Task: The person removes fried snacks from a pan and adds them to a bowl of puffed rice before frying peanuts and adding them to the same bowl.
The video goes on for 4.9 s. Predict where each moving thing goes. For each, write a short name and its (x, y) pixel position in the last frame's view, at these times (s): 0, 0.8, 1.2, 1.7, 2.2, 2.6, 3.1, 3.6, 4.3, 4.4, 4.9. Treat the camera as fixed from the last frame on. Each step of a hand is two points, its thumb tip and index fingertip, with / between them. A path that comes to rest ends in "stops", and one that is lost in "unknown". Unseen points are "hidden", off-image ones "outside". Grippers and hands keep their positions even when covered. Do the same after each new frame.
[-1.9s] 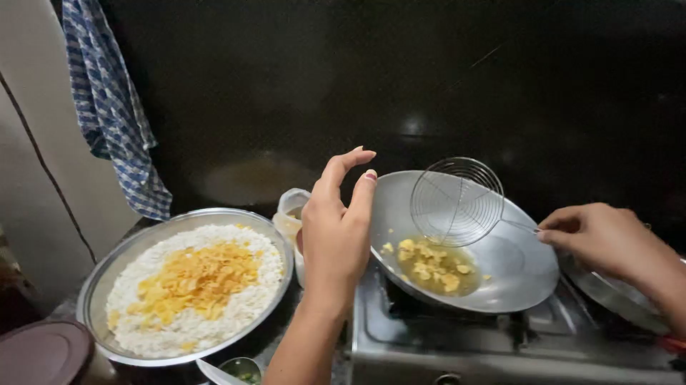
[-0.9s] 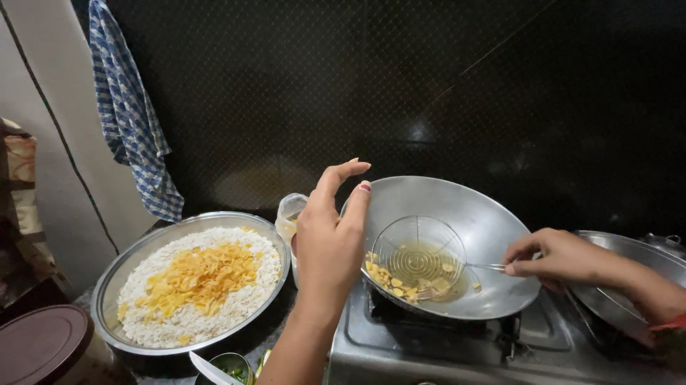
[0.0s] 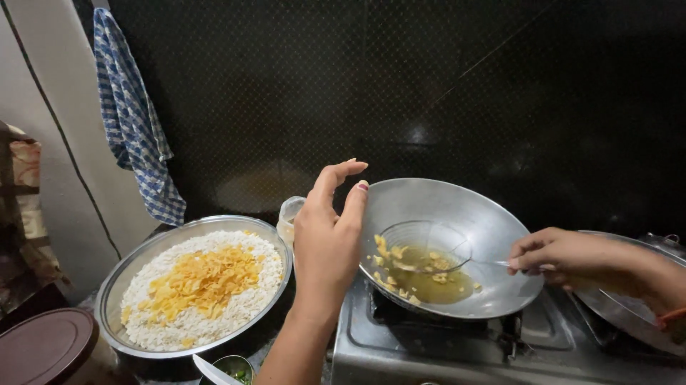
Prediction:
wire skimmer with yellow handle: (427, 248) (439, 256) (414, 262) (411, 252) (409, 242) (454, 231) (444, 250) (406, 240) (406, 227) (412, 219) (470, 221)
scoop of fried yellow flakes: (397, 262) (411, 281) (380, 274) (377, 270) (373, 247) (424, 252) (411, 273) (370, 253) (365, 232) (370, 222) (444, 241)
left hand: (360, 185)/(357, 165) (361, 189)/(358, 169) (359, 191)/(354, 171) (357, 191)/(352, 171) (353, 188)/(351, 169) (356, 187)/(353, 170) (351, 190)/(349, 171) (346, 190)/(343, 173) (347, 191)/(345, 176) stops
right hand: (514, 266)/(520, 279) (522, 263)/(523, 262) (500, 275)/(504, 283) (491, 259)/(497, 262) (494, 256)/(500, 268) (531, 244)/(536, 248) (524, 260)/(530, 260) (487, 256)/(495, 260) (486, 252)/(489, 261) (494, 244)/(495, 253) (541, 239)/(550, 244)

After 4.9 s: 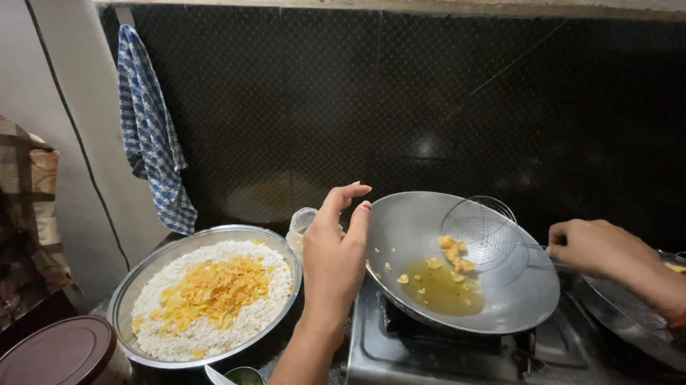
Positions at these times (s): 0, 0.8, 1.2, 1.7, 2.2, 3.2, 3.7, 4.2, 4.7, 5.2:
wire skimmer with yellow handle: (479, 233) (423, 258) (418, 263) (427, 230) (433, 229) (393, 194) (231, 224) (209, 247) (183, 253) (161, 255)
scoop of fried yellow flakes: (456, 253) (392, 276) (378, 264) (390, 227) (395, 227) (348, 201) (218, 242) (191, 262) (191, 262) hidden
left hand: (363, 204)/(362, 189) (359, 205)/(357, 188) (357, 203)/(355, 187) (354, 204)/(352, 188) (355, 203)/(354, 187) (297, 209)/(297, 192) (161, 219)/(170, 207) (153, 256)/(157, 247) (182, 269)/(183, 272) (177, 253)/(182, 259)
right hand: (552, 252)/(561, 258) (511, 276)/(519, 283) (499, 282)/(506, 294) (506, 259)/(512, 273) (514, 256)/(518, 266) (478, 222)/(484, 233) (317, 255)/(319, 241) (289, 283)/(279, 266) (252, 280)/(243, 264) (183, 322)/(179, 306)

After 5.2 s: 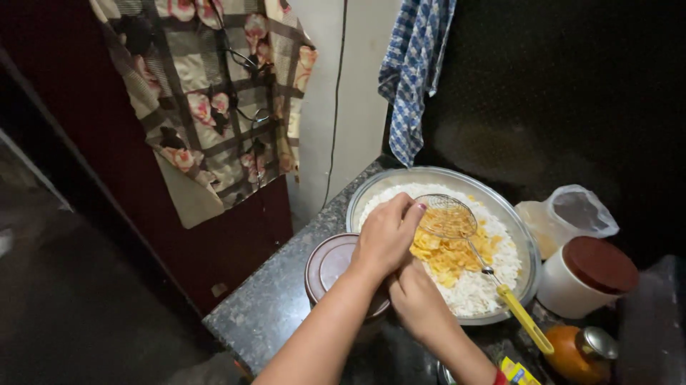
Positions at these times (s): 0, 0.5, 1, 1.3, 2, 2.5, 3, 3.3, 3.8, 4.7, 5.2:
clear plastic jar with brown pattern: (375, 324) (375, 324) (375, 324) (375, 324) (371, 330) (355, 336) (398, 301) (534, 218) (593, 237) (584, 217) (559, 155)
large brown jar lid: (341, 273) (341, 273) (341, 273) (341, 273) (339, 278) (320, 282) (441, 258) (677, 217) outside outside outside
left hand: (420, 205)/(414, 210) (434, 218)/(421, 224) (439, 221)/(420, 230) (439, 220)/(423, 230) (425, 192)/(418, 198) (442, 183)/(436, 188) (447, 162)/(439, 170) (446, 164)/(465, 176) (490, 176)/(511, 171) (468, 164)/(517, 189) (467, 101)/(487, 103)
right hand: (391, 274)/(386, 253) (391, 281)/(389, 262) (397, 284)/(388, 268) (403, 283)/(395, 270) (376, 293)/(388, 244) (338, 357)/(348, 254) (427, 320)/(464, 229) (619, 245)/(681, 187) outside outside outside/(634, 236)

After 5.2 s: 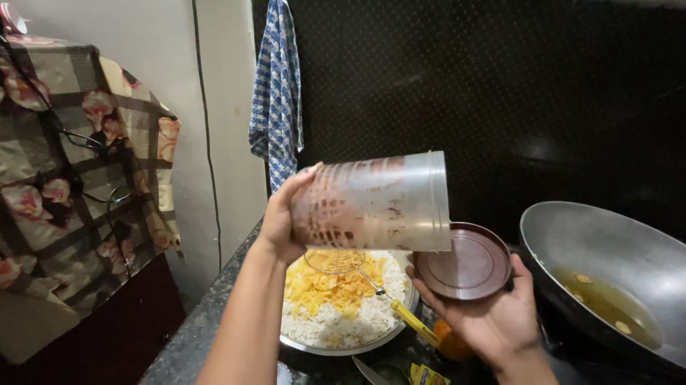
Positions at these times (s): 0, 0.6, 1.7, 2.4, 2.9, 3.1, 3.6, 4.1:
clear plastic jar with brown pattern: (371, 203) (389, 213) (383, 210) (385, 209) (385, 204) (389, 207) stops
large brown jar lid: (463, 262) (444, 274) (438, 273) (433, 276) stops
left hand: (307, 172)/(327, 167) (342, 167)/(343, 154) (346, 161)/(344, 143) (347, 158)/(343, 144) (346, 152)/(358, 157) (354, 153)/(349, 136) (349, 147)/(362, 151) (353, 147)/(365, 153)
right hand: (512, 253)/(448, 237) (481, 252)/(429, 237) (474, 255)/(425, 244) (470, 259)/(422, 245) (471, 266)/(425, 248) (466, 263)/(419, 245) (470, 260)/(419, 245) (466, 262)/(414, 248)

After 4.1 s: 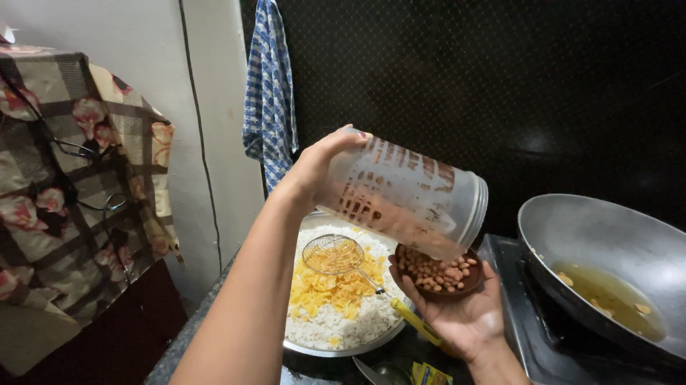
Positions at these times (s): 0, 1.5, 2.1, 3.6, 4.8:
clear plastic jar with brown pattern: (402, 196) (445, 167) (488, 178) (493, 184) (505, 220)
large brown jar lid: (441, 273) (654, 243) (675, 254) outside outside
portion of peanuts: (435, 271) (663, 225) (670, 249) (652, 308) (652, 308)
left hand: (360, 137)/(372, 143) (365, 157)/(411, 165) (411, 167)/(447, 179) (410, 174)/(449, 181) (421, 204)/(476, 211)
right hand: (476, 255)/(421, 242) outside/(632, 199) outside/(628, 227) outside/(663, 220) outside/(685, 189)

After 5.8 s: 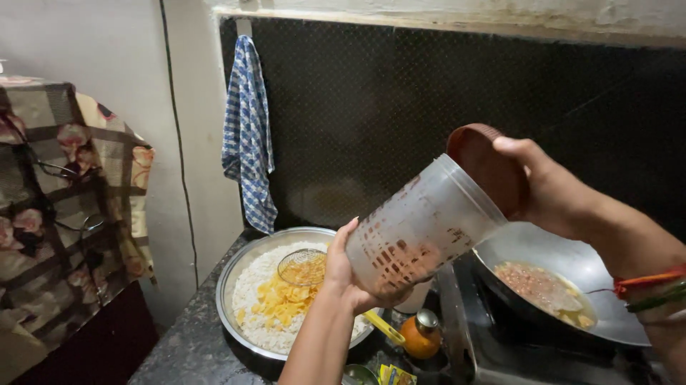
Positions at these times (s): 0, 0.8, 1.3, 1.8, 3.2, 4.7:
wire skimmer with yellow handle: (303, 267) (303, 267) (303, 267) (303, 267) (309, 256) (568, 268)
clear plastic jar with brown pattern: (423, 228) (354, 230) (305, 263) (289, 335) outside outside
large brown jar lid: (490, 169) (384, 175) (361, 228) (315, 294) (305, 349) (305, 349)
portion of peanuts: (534, 288) hidden hidden hidden hidden (561, 289)
left hand: (352, 219)/(400, 229) (287, 232)/(329, 225) (236, 275)/(255, 243) (270, 270)/(293, 279) (329, 272)/(325, 274) (665, 177)/(653, 188)
right hand: (508, 143)/(471, 154) (375, 197)/(377, 151) (332, 223)/(354, 191) (284, 311)/(318, 244) (374, 300)/(381, 287) outside

